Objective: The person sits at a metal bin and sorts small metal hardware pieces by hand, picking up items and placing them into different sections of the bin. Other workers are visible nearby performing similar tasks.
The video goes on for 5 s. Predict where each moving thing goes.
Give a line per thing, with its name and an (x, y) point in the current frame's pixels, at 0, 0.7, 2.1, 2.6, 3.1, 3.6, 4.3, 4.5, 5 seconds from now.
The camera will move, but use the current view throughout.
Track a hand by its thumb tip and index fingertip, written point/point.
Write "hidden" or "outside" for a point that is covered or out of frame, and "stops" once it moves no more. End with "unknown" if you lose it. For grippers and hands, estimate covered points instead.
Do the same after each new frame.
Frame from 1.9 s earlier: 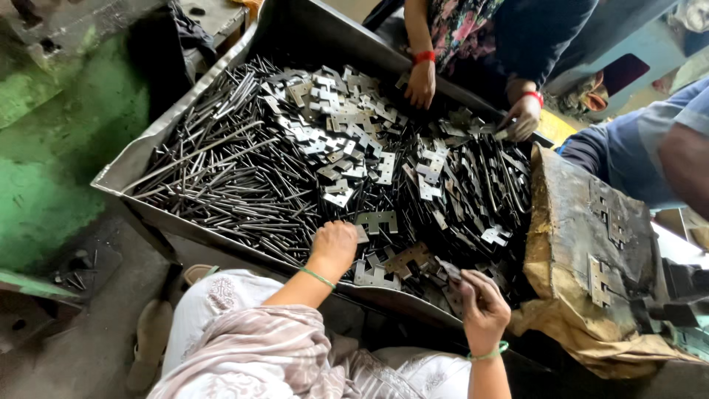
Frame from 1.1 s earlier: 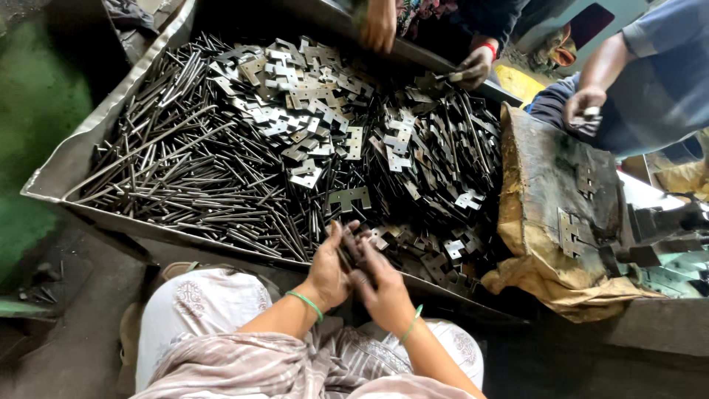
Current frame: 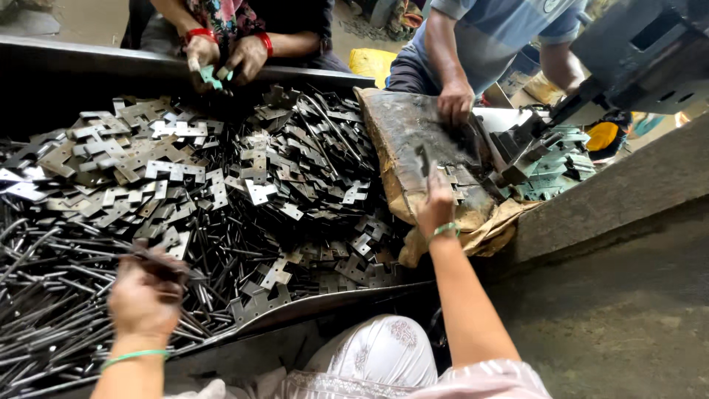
steel hinge leaf: (424, 163) (431, 179) hidden hidden hidden hidden hidden hidden hidden
steel hinge leaf: (424, 163) (436, 180) hidden hidden hidden hidden hidden hidden hidden
steel hinge leaf: (158, 264) (207, 316) (260, 273) (437, 176) (434, 181) (434, 181) hidden hidden hidden
steel hinge leaf: hidden (265, 283) (263, 270) (436, 176) (430, 181) (430, 181) hidden hidden hidden
steel hinge leaf: hidden hidden hidden hidden (205, 259) (209, 283) (180, 275) (147, 311) (252, 291)
steel hinge leaf: hidden hidden hidden hidden hidden (338, 256) (317, 281) (326, 281) (258, 289)
left hand: (134, 251)/(150, 243) (199, 319)/(204, 319) (296, 274)/(290, 268) (266, 302)/(261, 273) (190, 263)/(180, 262) (233, 285)/(211, 280) (210, 262)/(211, 261) (174, 272)/(176, 269) (282, 282)/(291, 270)
right hand: (433, 192)/(435, 164) (305, 282)/(278, 275) (302, 289)/(288, 260) (437, 191)/(438, 157) (333, 262)/(332, 237) (352, 252)/(347, 243) (339, 295)/(332, 272) (345, 275)/(344, 268) (300, 304)/(286, 278)

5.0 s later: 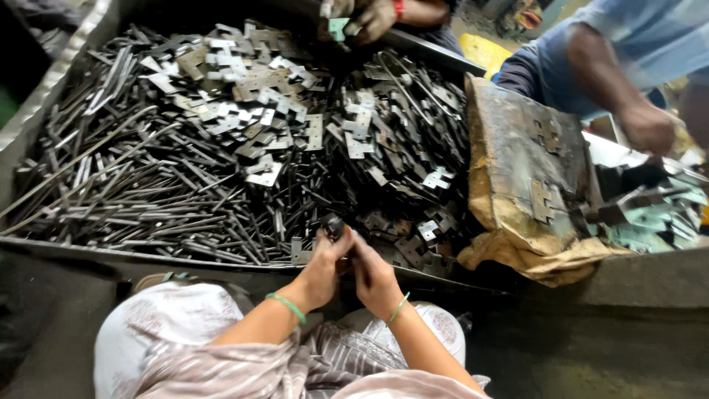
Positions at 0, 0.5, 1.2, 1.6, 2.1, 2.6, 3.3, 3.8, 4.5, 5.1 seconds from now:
steel hinge leaf: (331, 229) (527, 183) (531, 188) (531, 188) hidden hidden hidden hidden hidden hidden
steel hinge leaf: (336, 231) (526, 183) (526, 187) (526, 187) hidden hidden hidden hidden hidden hidden
steel hinge leaf: (304, 249) (304, 249) (319, 230) (305, 204) (331, 228) (327, 244) (399, 232) (409, 233) (417, 235) (536, 185)
steel hinge leaf: hidden hidden hidden (383, 225) (396, 237) (329, 245) (398, 229) (408, 231) (417, 235) (537, 185)
left hand: (347, 233)/(354, 225) (314, 251)/(283, 214) (324, 229)/(317, 222) (300, 212)/(306, 204) (326, 226)/(331, 222) (321, 213)/(342, 212) (279, 184)/(272, 127) (256, 139)/(263, 119) (305, 252)/(307, 209) (294, 232)/(281, 201)
right hand: (356, 259)/(352, 231) (514, 189)/(527, 163) (391, 236)/(390, 211) (397, 232)/(397, 223) (415, 233)/(417, 223) (344, 266)/(341, 228) (410, 243)/(407, 223) (417, 245)/(415, 226) (420, 245)/(417, 224) (517, 192)/(534, 167)

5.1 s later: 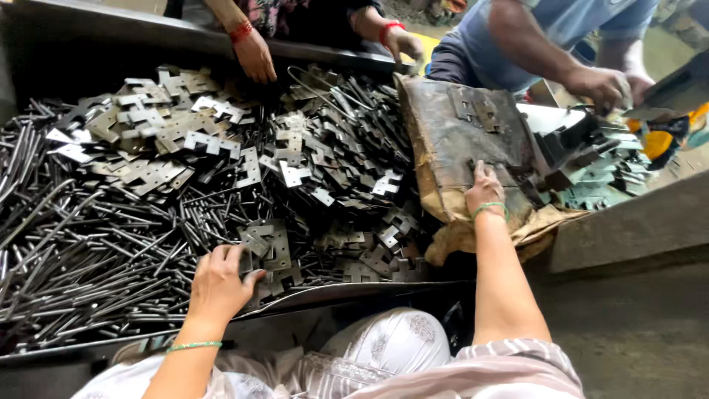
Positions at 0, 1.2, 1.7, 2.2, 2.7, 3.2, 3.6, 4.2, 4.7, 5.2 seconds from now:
steel hinge leaf: (250, 255) (102, 262) (219, 226) (197, 281) (271, 288) (466, 163) (486, 179) (486, 179) hidden hidden
steel hinge leaf: hidden (344, 264) (362, 256) (306, 296) (278, 288) (466, 163) (481, 179) (481, 179) hidden hidden
steel hinge leaf: hidden hidden hidden hidden hidden (242, 271) (258, 263) (115, 239) (191, 263) (205, 256)
steel hinge leaf: hidden hidden hidden hidden hidden hidden hidden (337, 251) (372, 263) (366, 274)
left hand: (262, 273)/(241, 246) (87, 231)/(91, 217) (226, 228)/(218, 220) (212, 256)/(218, 247) (270, 280)/(291, 261) (229, 286)/(210, 276) (260, 276)/(264, 263) (161, 230)/(159, 208) (198, 255)/(199, 256) (197, 249)/(197, 251)
right hand: (474, 181)/(484, 153) (362, 262)/(362, 253) (372, 265)/(368, 243) (334, 297)/(315, 301) (307, 310)/(286, 279) (467, 187)/(472, 164) (393, 224)/(381, 213) (359, 250)/(349, 226) (388, 258)/(374, 230) (379, 268)/(366, 242)

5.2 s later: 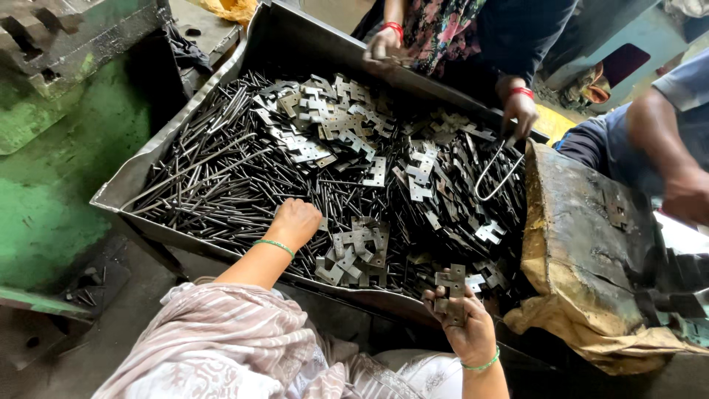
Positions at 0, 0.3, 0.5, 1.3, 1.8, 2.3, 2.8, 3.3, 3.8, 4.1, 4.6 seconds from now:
steel hinge leaf: (321, 223) (318, 230) (326, 227) (372, 261) (441, 276) (574, 246) (604, 254) (604, 254) hidden hidden hidden
steel hinge leaf: (451, 294) (445, 293) (443, 297) (378, 263) (442, 277) (573, 246) (599, 254) (599, 254) hidden hidden hidden
steel hinge leaf: hidden hidden hidden hidden hidden hidden (357, 235) (289, 213) (321, 211) (336, 210) (368, 273)
steel hinge leaf: hidden hidden hidden hidden hidden hidden hidden hidden (464, 276) (473, 288) (425, 259)
left hand: (307, 219)/(305, 221) (308, 223)/(305, 225) (321, 221)/(325, 219) (376, 260)/(392, 266) (347, 277)/(328, 245) (333, 261)/(325, 240) (343, 257)/(345, 229) (260, 190)/(265, 190) (321, 212)/(319, 211) (333, 212)/(330, 208) (363, 261)/(378, 259)
right hand: (454, 301)/(449, 273) (446, 302)/(442, 276) (443, 300)/(439, 274) (394, 291)/(397, 258) (458, 287)/(456, 263) (563, 269)/(564, 262) (454, 270)/(445, 251) (435, 274)/(427, 253) (457, 272)/(459, 267) (490, 278)/(485, 275) (411, 280)/(434, 229)

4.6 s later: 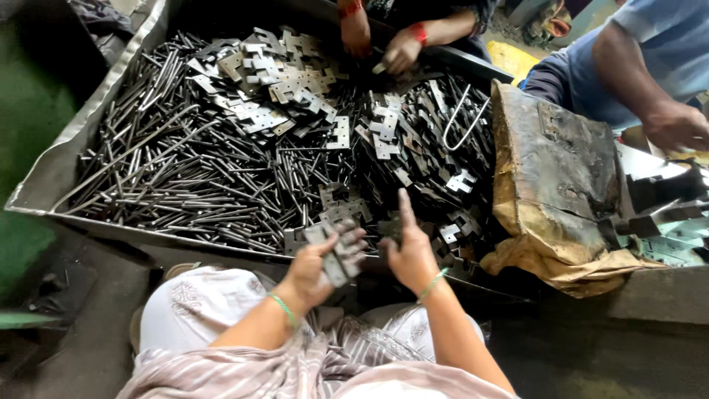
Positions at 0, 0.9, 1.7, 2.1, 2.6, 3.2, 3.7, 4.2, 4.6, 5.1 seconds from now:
steel hinge leaf: (331, 253) (565, 192) (571, 210) (571, 210) hidden hidden hidden hidden hidden hidden
steel hinge leaf: (391, 231) (565, 192) (568, 210) (568, 210) hidden hidden hidden hidden hidden hidden
steel hinge leaf: hidden hidden hidden hidden (264, 210) (335, 236) (327, 230) (427, 236) (455, 224) (567, 192)
steel hinge leaf: hidden hidden hidden hidden (431, 239) (372, 239) (332, 235) (428, 236) (454, 224) (566, 192)
left hand: (332, 231)/(347, 227) (302, 256)/(297, 222) (315, 251)/(303, 222) (289, 236)/(292, 232) (273, 188)/(284, 173) (361, 223)/(365, 226) (321, 222)/(340, 220) (315, 228)/(285, 206) (300, 215)/(297, 204) (310, 229)/(324, 222)
right hand: (383, 244)/(402, 190) (562, 212)/(574, 183) (400, 240)/(407, 213) (431, 235)/(449, 219) (430, 252)/(439, 219) (379, 249)/(377, 235) (339, 263)/(339, 221) (444, 251)/(440, 229) (457, 239)/(459, 217) (531, 203)/(552, 182)

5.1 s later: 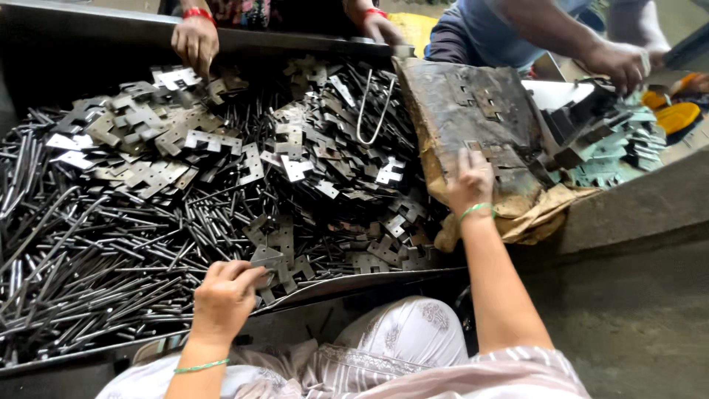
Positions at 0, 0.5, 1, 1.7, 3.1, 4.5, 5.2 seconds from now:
steel hinge leaf: (474, 155) (484, 169) (484, 169) (484, 169) hidden hidden hidden
steel hinge leaf: (474, 155) (481, 169) (481, 169) (481, 169) hidden hidden hidden
steel hinge leaf: (266, 262) (161, 278) (250, 230) (248, 259) (485, 170) (485, 170) hidden
steel hinge leaf: hidden hidden (351, 259) (359, 257) (479, 169) (479, 169) hidden
steel hinge leaf: hidden hidden hidden hidden (284, 287) (121, 295) (256, 286)
steel hinge leaf: hidden hidden hidden hidden hidden (279, 237) (304, 248)
left hand: (247, 281)/(259, 269) (116, 265)/(135, 248) (231, 240)/(235, 238) (245, 239)/(264, 233) (274, 293)/(267, 285) (142, 289)/(107, 261) (267, 270)/(266, 252)
right hand: (454, 171)/(465, 147) (375, 214)/(368, 199) (383, 248)/(381, 251) (372, 262)/(365, 239) (369, 203)/(366, 188) (303, 228)/(296, 226) (309, 258)/(298, 235)

